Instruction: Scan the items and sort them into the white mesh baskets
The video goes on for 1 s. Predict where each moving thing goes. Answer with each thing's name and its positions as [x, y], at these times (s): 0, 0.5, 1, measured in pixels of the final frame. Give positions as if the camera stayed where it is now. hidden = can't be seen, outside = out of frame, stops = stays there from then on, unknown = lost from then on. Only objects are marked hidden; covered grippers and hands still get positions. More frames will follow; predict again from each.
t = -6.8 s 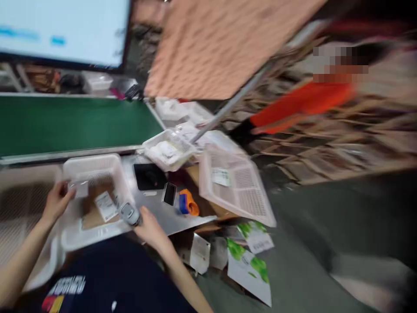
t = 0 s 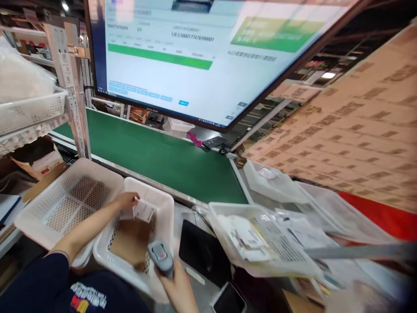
grey handheld barcode scanner: [160, 256] [166, 253] [175, 247]
white printed shipping label: [143, 210] [143, 202] [142, 190]

